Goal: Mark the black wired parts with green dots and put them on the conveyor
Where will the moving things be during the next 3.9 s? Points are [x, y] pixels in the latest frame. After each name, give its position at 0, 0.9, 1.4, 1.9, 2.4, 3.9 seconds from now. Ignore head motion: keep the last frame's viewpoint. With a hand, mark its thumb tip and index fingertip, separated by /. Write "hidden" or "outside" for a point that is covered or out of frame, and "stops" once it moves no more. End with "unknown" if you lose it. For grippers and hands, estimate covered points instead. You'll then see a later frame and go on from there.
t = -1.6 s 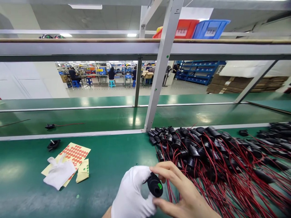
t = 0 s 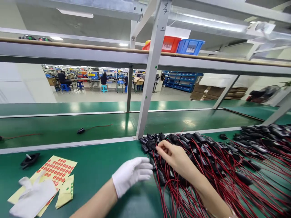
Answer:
black cylindrical part with red wire: [152, 147] [139, 203] outside [145, 198] [147, 207] [97, 130]
left hand: [142, 156]/[147, 160] outside/[153, 195] outside [137, 180]/[155, 206] outside/[154, 199] [101, 122]/[102, 123]
right hand: [157, 147]/[159, 153] [149, 212]/[150, 196] outside [150, 188]/[147, 188] outside/[153, 195] [169, 152]/[176, 158]

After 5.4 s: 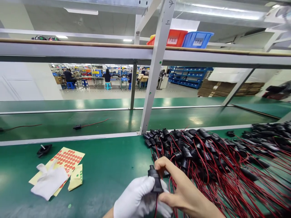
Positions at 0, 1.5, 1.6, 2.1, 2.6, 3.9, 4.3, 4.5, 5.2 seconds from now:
black cylindrical part with red wire: [155, 180] hidden [115, 110] [59, 126] stops
black cylindrical part with red wire: hidden hidden hidden [184, 145] [182, 149] [156, 198] [159, 196] [155, 181] [160, 179]
right hand: [157, 197]/[157, 177] [184, 158]/[187, 166] [186, 156]/[188, 161] [177, 156]/[179, 152] [172, 161]/[166, 151] unknown

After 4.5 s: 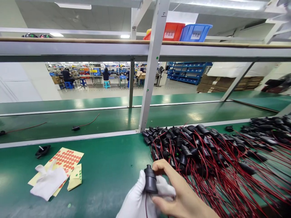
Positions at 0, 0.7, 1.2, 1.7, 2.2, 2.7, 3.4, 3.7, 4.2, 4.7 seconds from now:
black cylindrical part with red wire: [151, 180] [155, 179] [153, 176] [156, 174] [102, 112] [70, 127] stops
black cylindrical part with red wire: hidden hidden hidden hidden hidden [164, 129] [145, 178] [148, 183] [150, 178] [148, 178]
left hand: [147, 171]/[164, 176] [148, 168]/[161, 181] [165, 189]/[159, 171] [163, 185]/[159, 171] [104, 106]/[106, 107] [126, 125]/[130, 125] [151, 186]/[149, 178] [149, 196]/[151, 182] [145, 175]/[151, 187] [153, 183]/[148, 175]
right hand: [158, 194]/[152, 175] [161, 184]/[155, 173] [164, 180]/[159, 164] [156, 172]/[160, 172] [183, 149]/[184, 154] [161, 128]/[161, 127] [155, 188]/[152, 177] [157, 194]/[147, 187] [154, 186]/[153, 173] [155, 203]/[151, 171]

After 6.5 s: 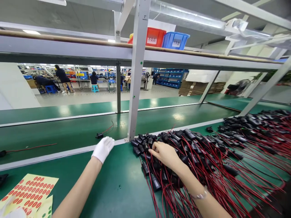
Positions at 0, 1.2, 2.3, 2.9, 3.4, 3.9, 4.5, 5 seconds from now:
black cylindrical part with red wire: [152, 149] outside outside outside [91, 112] [79, 120] [7, 169] [7, 169]
black cylindrical part with red wire: hidden hidden hidden hidden hidden [148, 147] [138, 179] outside
right hand: [150, 149]/[153, 148] [158, 216]/[148, 209] outside/[154, 203] [154, 203]/[153, 207] [165, 163]/[167, 172] [144, 147]/[147, 145] [140, 187]/[140, 180] outside

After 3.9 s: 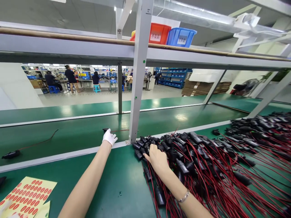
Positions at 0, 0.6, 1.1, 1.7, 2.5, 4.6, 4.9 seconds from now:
black cylindrical part with red wire: [78, 122] outside stops
right hand: [146, 151]/[150, 149] [142, 201]/[143, 193] outside outside outside [160, 214]/[159, 194] [160, 210]/[154, 191]

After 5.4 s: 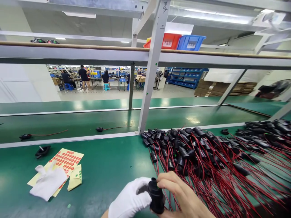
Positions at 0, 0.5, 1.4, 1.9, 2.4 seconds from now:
black cylindrical part with red wire: [156, 196] [157, 193] [156, 187] [159, 182] [127, 145]
left hand: [158, 193]/[162, 194] [161, 192]/[164, 197] [159, 191]/[155, 179] [162, 213]/[149, 176] [126, 143]/[128, 144]
right hand: [159, 202]/[157, 186] [158, 202]/[156, 189] [164, 206]/[161, 177] [167, 182]/[156, 171] [165, 164]/[162, 175]

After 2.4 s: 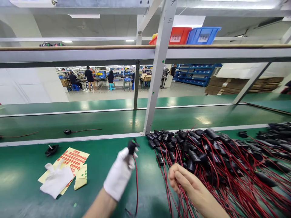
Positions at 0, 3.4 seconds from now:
black cylindrical part with red wire: [132, 147] [85, 131]
left hand: [131, 145]/[132, 147] [147, 175]/[175, 197]
right hand: [173, 170]/[170, 181] [162, 194]/[159, 182]

